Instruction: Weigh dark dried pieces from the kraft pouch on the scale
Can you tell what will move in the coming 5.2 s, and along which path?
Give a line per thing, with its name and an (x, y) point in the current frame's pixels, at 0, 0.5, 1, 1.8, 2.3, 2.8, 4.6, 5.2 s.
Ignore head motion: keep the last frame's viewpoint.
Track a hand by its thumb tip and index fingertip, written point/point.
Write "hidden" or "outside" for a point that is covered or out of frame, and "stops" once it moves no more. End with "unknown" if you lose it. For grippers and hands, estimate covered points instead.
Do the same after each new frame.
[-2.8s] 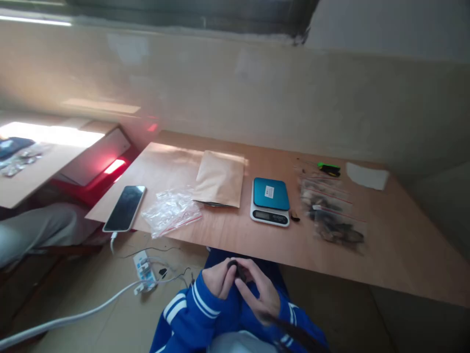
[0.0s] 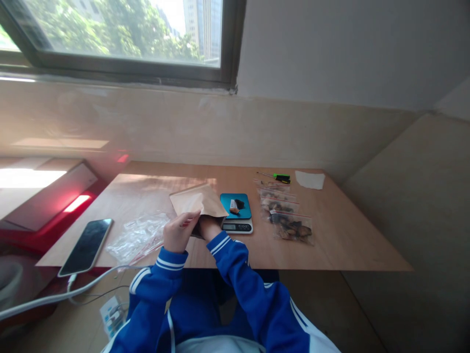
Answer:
small dark dried piece: (239, 204) (239, 204) (239, 204) (239, 204) (239, 204) (240, 204) (255, 204) (255, 204)
left hand: (198, 216)/(199, 215) (198, 216)/(199, 213) (195, 217)/(196, 214) (185, 213)/(186, 211) (182, 217)/(183, 215) (185, 215)/(187, 212) (193, 219)/(195, 216) (198, 214)/(200, 212)

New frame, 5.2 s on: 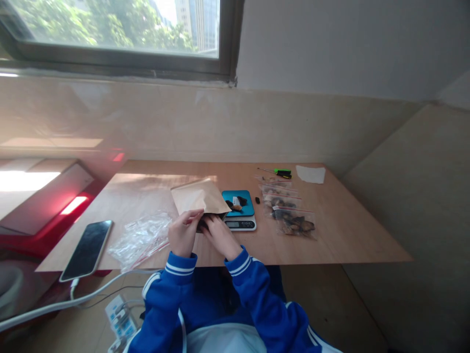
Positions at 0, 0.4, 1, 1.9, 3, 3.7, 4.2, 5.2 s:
kraft paper pouch: (198, 198) (200, 204) (199, 200) (197, 202) (195, 204) (204, 210) (203, 220) (200, 218)
small dark dried piece: (257, 200) (257, 200) (257, 200) hidden (255, 203) (250, 208) stops
left hand: (202, 213)/(203, 211) (206, 225)/(208, 223) (196, 229)/(198, 223) (188, 223)/(191, 215) (181, 218)/(182, 214) (196, 221)/(195, 217) (206, 244)/(207, 241) (209, 244)/(210, 242)

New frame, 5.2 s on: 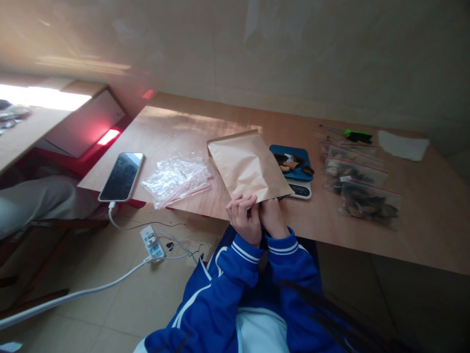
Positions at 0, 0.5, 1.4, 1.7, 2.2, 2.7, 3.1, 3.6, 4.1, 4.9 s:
kraft paper pouch: (247, 168) (242, 160) (241, 149) (247, 148) (261, 156) (260, 163) (262, 161) (265, 162) (254, 152) (242, 155)
dark-edged dried slice: hidden (266, 198) (299, 168) (297, 175) stops
dark-edged dried slice: hidden hidden hidden hidden hidden hidden hidden (246, 184) (323, 129) (309, 142)
left hand: (254, 201)/(256, 198) (226, 183)/(226, 181) (214, 159)/(213, 158) (222, 160)/(221, 158) (231, 175)/(229, 171) (233, 187)/(230, 186) (228, 181)/(224, 179) (230, 171)/(226, 168) (223, 177)/(219, 174) (218, 187)/(218, 185)
right hand: (251, 197)/(243, 196) (273, 205)/(272, 203) (298, 169)/(295, 168) (297, 181)/(289, 176) (236, 184)/(225, 178) (225, 172)/(213, 167) (237, 189)/(226, 186) (256, 186)/(242, 179) (317, 132)/(318, 123) (309, 146)/(305, 140)

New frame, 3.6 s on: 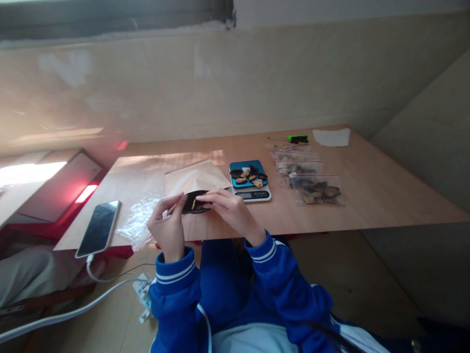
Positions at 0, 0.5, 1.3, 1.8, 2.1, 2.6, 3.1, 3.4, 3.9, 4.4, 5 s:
dark-edged dried slice: (195, 203) (251, 146) (257, 154) (266, 160) (277, 170) (277, 170) (277, 170) (277, 170) (277, 170) (270, 170) (250, 158)
empty clear zip bag: hidden hidden hidden hidden (152, 208) (158, 184) (239, 181) (225, 189) (192, 201) (185, 201) (194, 209)
left hand: (186, 196)/(183, 194) (187, 202)/(184, 200) (188, 211)/(190, 209) (163, 221)/(160, 206) (165, 219)/(163, 214) (179, 201)/(176, 199) (240, 213)/(241, 198) (236, 212)/(235, 207) (189, 205)/(182, 211) (187, 209)/(180, 209) (195, 212)/(190, 213)
right hand: (207, 202)/(195, 199) (249, 149)/(249, 142) (259, 157)/(256, 153) (267, 162)/(264, 157) (281, 187)/(272, 185) (257, 192)/(247, 191) (237, 199)/(241, 193) (240, 198)/(241, 200) (260, 182)/(257, 183) (263, 165)/(264, 160) (249, 157)/(242, 155)

